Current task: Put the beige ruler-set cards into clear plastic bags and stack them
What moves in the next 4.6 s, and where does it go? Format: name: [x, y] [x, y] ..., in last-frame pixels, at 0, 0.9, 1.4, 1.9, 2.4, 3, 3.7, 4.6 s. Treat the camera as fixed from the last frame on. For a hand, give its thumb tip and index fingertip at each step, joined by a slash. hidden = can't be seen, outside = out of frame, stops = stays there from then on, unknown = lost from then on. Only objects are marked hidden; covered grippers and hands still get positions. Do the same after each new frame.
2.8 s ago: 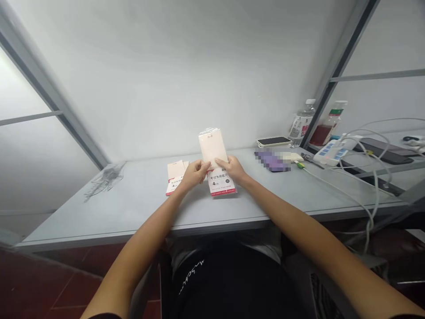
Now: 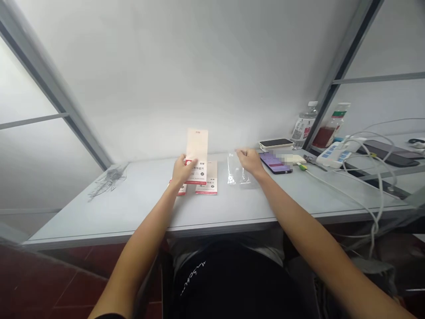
beige ruler-set card: [197, 157] [204, 158] [203, 159] [199, 152] [202, 156] [192, 149] [203, 157] [206, 161]
left hand: [198, 160]/[194, 159] [205, 162]/[201, 162] [205, 161]/[201, 160] [200, 158]/[197, 158] [203, 160]/[200, 160] [195, 155]/[191, 157] [204, 161]/[200, 163] [202, 159]/[203, 167]

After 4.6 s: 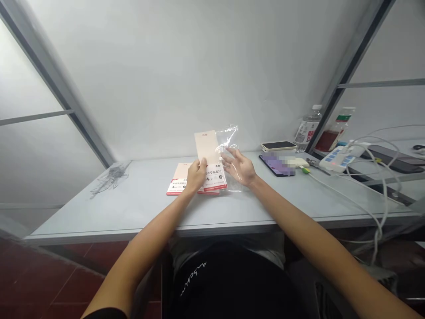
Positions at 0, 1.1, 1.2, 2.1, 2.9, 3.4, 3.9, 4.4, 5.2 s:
beige ruler-set card: [211, 161] [214, 162] [215, 163] [218, 170] [219, 173] [221, 173] [220, 172] stops
clear plastic bag: [230, 159] [224, 165] [223, 163] [224, 170] stops
left hand: [206, 160]/[206, 168] [209, 161]/[204, 172] [209, 161]/[207, 172] [209, 166]/[203, 176] [209, 169]/[204, 177] [211, 170]/[205, 177] [214, 167]/[208, 177] unknown
right hand: [237, 149]/[224, 146] [226, 155]/[217, 160] [223, 158]/[216, 163] [219, 166]/[219, 170] [216, 172]/[215, 173] [216, 173]/[216, 173] [215, 170]/[214, 173] [220, 165]/[217, 170] [221, 162]/[215, 168]

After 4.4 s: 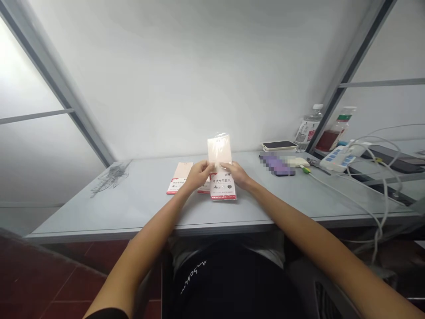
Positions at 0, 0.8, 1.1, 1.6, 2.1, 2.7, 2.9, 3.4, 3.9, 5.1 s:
beige ruler-set card: [221, 168] [222, 169] [219, 171] [215, 171] [212, 189] stops
beige ruler-set card: [179, 178] [179, 178] [179, 178] [179, 178] [183, 178] [184, 166] [187, 163] [216, 166] [211, 161] [203, 161]
clear plastic bag: [222, 167] [222, 167] [220, 169] [216, 170] [212, 189] stops
clear plastic bag: hidden hidden hidden hidden hidden [247, 176] [247, 173] [240, 160] [232, 162] [230, 160]
right hand: [220, 164]/[217, 169] [221, 162]/[215, 167] [219, 164]/[215, 170] [221, 165]/[223, 172] [221, 176]/[228, 182] [240, 175]/[252, 171] [238, 173]/[250, 171] [233, 160]/[238, 162] [230, 160]/[235, 162] [230, 161]/[231, 160]

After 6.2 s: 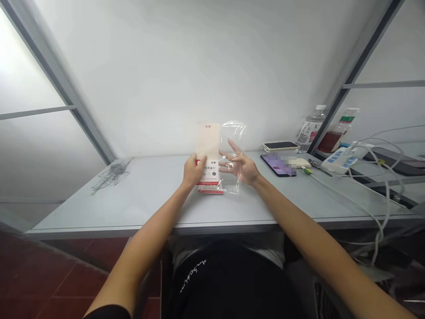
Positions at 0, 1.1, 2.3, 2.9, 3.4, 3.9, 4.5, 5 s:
beige ruler-set card: [208, 154] [204, 151] [211, 158] [211, 169] [214, 172] [216, 174] [222, 166] [221, 163]
clear plastic bag: [231, 158] [229, 163] [235, 157] [228, 163] [230, 168] [229, 168] [228, 168] [226, 166]
right hand: [234, 160]/[229, 142] [232, 157]/[223, 145] [241, 146]/[234, 138] [231, 155]/[225, 146] [233, 151]/[224, 148] unknown

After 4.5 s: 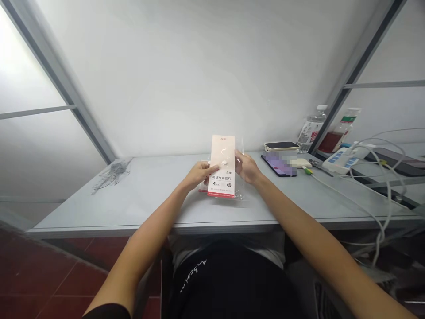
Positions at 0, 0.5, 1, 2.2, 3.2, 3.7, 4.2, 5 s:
beige ruler-set card: [222, 166] [221, 163] [225, 168] [225, 168] [218, 167] [211, 171] [213, 174] [213, 174]
clear plastic bag: [228, 167] [226, 166] [227, 167] [225, 167] [219, 167] [212, 171] [213, 174] [213, 174]
left hand: [220, 167]/[216, 174] [214, 160]/[211, 169] [220, 170]/[209, 176] [220, 165]/[217, 172] [214, 161]/[209, 173] [207, 171]/[200, 172] stops
right hand: [235, 150]/[227, 152] [227, 158]/[223, 157] [225, 162]/[222, 161] [224, 160]/[221, 165] [220, 165]/[222, 170] [222, 172]/[227, 178] stops

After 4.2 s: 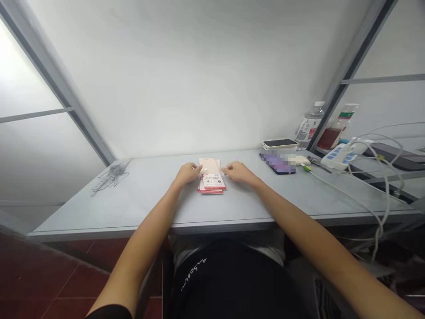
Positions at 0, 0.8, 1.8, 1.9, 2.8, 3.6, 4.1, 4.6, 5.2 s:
left hand: [203, 166]/[198, 172] [203, 168]/[199, 173] [199, 172]/[199, 174] stops

